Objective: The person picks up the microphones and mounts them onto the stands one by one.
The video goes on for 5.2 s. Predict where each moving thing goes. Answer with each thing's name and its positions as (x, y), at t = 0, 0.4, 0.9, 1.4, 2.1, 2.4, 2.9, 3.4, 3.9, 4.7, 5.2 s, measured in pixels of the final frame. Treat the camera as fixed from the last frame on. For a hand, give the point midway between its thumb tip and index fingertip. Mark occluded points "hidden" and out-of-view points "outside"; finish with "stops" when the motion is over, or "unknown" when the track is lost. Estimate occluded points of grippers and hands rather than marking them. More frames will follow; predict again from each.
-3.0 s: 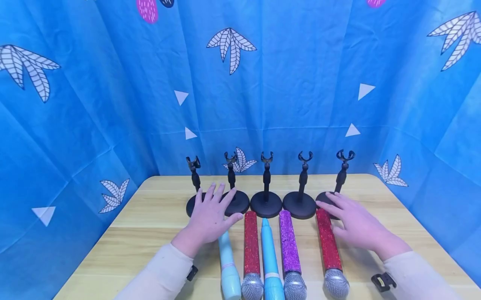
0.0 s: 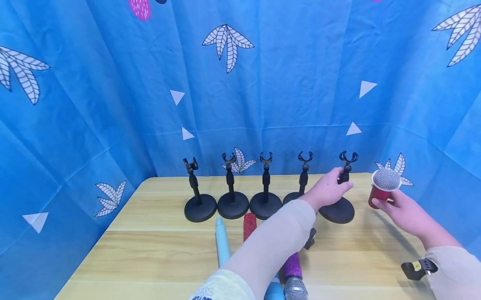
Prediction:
red glitter microphone: (382, 189) (381, 188) (376, 179) (358, 167) (344, 161) (343, 162) (341, 163) (340, 174) stops
black microphone stand: (341, 193) (343, 202) (337, 216) (328, 224) (326, 227) stops
left hand: (347, 174) (350, 183) (347, 202) (338, 210) (334, 212) (336, 209) (336, 212) stops
right hand: (372, 195) (371, 194) (364, 185) (340, 173) (329, 169) (325, 176) (326, 179) (324, 182) (324, 185) (322, 185) (321, 185)

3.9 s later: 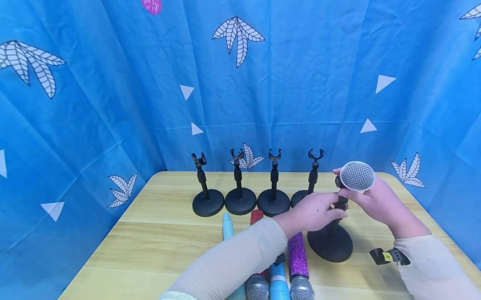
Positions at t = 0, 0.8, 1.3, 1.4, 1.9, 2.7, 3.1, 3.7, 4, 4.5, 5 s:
right hand: (335, 184) (333, 185) (331, 184) (331, 185) (330, 183) (344, 190) (333, 237) (331, 246) stops

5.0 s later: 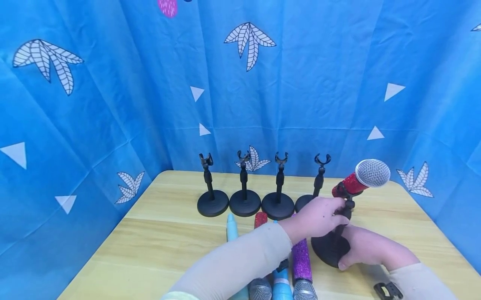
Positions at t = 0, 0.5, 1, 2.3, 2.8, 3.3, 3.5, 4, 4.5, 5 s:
red glitter microphone: (356, 182) (356, 182) (356, 182) (356, 182) (356, 182) (356, 182) (356, 181) (363, 167) (367, 157) (368, 155)
black microphone stand: (337, 235) (336, 236) (336, 237) (336, 234) (337, 235) (339, 231) (338, 231) (340, 227) stops
left hand: (347, 219) (347, 216) (347, 214) (346, 215) (349, 209) (349, 210) (348, 209) (352, 199) (357, 191) (358, 189)
right hand: (334, 252) (334, 253) (335, 253) (332, 250) (333, 222) (340, 210) (342, 215) stops

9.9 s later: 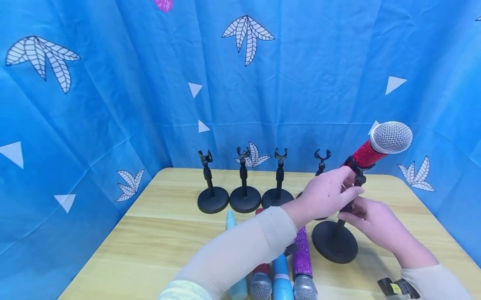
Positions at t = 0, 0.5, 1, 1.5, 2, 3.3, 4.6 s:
red glitter microphone: (370, 153) (368, 154) (368, 154) (371, 153) (386, 145) (387, 130) (387, 129)
black microphone stand: (342, 220) (346, 213) (344, 214) (347, 213) (359, 204) (363, 184) (363, 182)
purple glitter microphone: (302, 256) (302, 256) (302, 256) (302, 256) (302, 256) (302, 256) (306, 247)
left hand: (357, 189) (343, 218) (328, 253) (330, 256) (343, 245) (347, 222) (289, 194)
right hand: (339, 214) (340, 234) (337, 248) (341, 248) (353, 238) (358, 215) (303, 233)

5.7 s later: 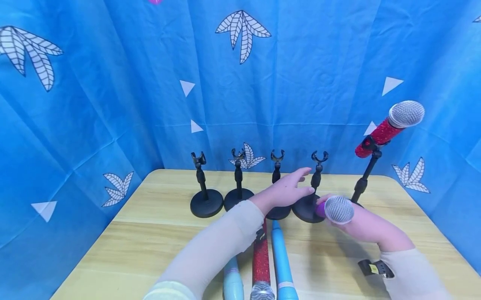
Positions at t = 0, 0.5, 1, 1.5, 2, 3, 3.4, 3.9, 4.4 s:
purple glitter microphone: hidden (339, 192) (341, 189) (341, 182) (338, 172) (315, 162) (313, 158) (312, 162) (311, 167)
black microphone stand: (314, 186) (314, 190) (314, 201) (308, 212) (303, 221) (302, 223) stops
left hand: (311, 178) (317, 174) (318, 189) (312, 202) (308, 209) (306, 208) (306, 207) (306, 208) (306, 204)

